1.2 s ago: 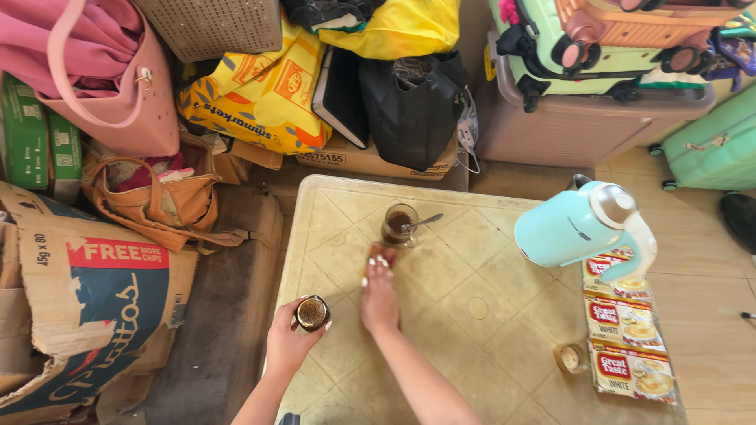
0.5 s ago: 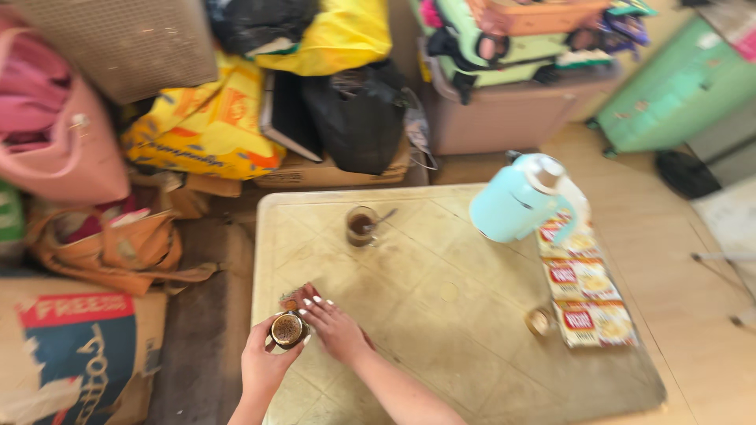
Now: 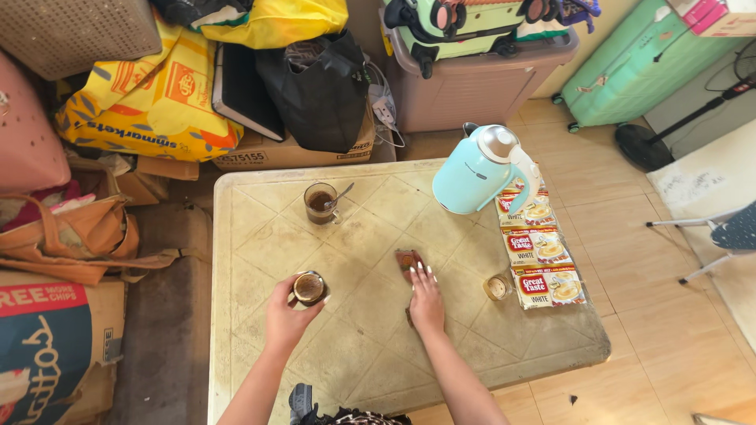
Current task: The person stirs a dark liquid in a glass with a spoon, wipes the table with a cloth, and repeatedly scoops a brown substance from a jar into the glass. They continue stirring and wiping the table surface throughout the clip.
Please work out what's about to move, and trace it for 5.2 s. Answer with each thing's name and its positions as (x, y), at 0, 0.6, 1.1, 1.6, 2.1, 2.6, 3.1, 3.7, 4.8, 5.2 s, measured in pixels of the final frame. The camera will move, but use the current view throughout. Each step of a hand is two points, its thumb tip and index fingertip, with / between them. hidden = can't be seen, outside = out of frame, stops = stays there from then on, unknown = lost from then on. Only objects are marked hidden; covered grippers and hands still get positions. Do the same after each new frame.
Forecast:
open coffee jar: (308, 289) (318, 291) (237, 312) (240, 303) (316, 287) (390, 255) (436, 248) (442, 249) stops
reddish-brown cloth: (409, 264) (332, 300) (289, 255) (317, 323) (406, 276) (434, 282) (448, 292) stops
glass mug: (321, 203) (321, 203) (321, 203) (321, 203) (321, 203) (321, 203) (321, 203) (321, 203) (351, 241) (367, 278)
left hand: (324, 300)/(302, 276) (330, 306)/(312, 278) (251, 326)/(227, 300) (256, 316)/(230, 293) (331, 302)/(311, 277) (405, 267)/(390, 243) (451, 260)/(439, 236) (345, 229)/(337, 232) (357, 262)/(353, 259) (375, 291)/(361, 298)
right hand: (417, 289)/(414, 270) (341, 281)/(334, 269) (309, 269)/(317, 244) (276, 337)/(264, 318) (416, 298)/(417, 278) (437, 312)/(437, 292) (444, 322)/(443, 301) (447, 317)/(447, 295) (435, 314)/(433, 295) (402, 305)/(409, 268)

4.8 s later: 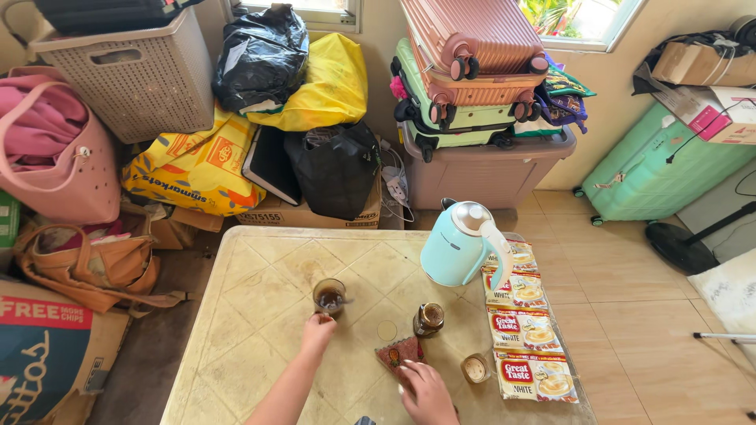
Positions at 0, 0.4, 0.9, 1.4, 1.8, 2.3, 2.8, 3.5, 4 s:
glass mug: (330, 297) (339, 339) (345, 356) stops
metal spoon: (340, 301) (340, 301) (348, 365) (348, 357) (347, 358) (349, 357) stops
left hand: (335, 321)/(333, 318) (348, 354)/(335, 361) (347, 382)/(338, 382) (352, 378)/(333, 389) stops
right hand: (403, 389)/(403, 366) (363, 369)/(378, 332) (345, 390)/(349, 380) (358, 372)/(351, 361) (354, 377)/(349, 369) (356, 369)/(353, 362) (356, 364)/(351, 356) (359, 356)/(356, 350) (358, 358)/(357, 354)

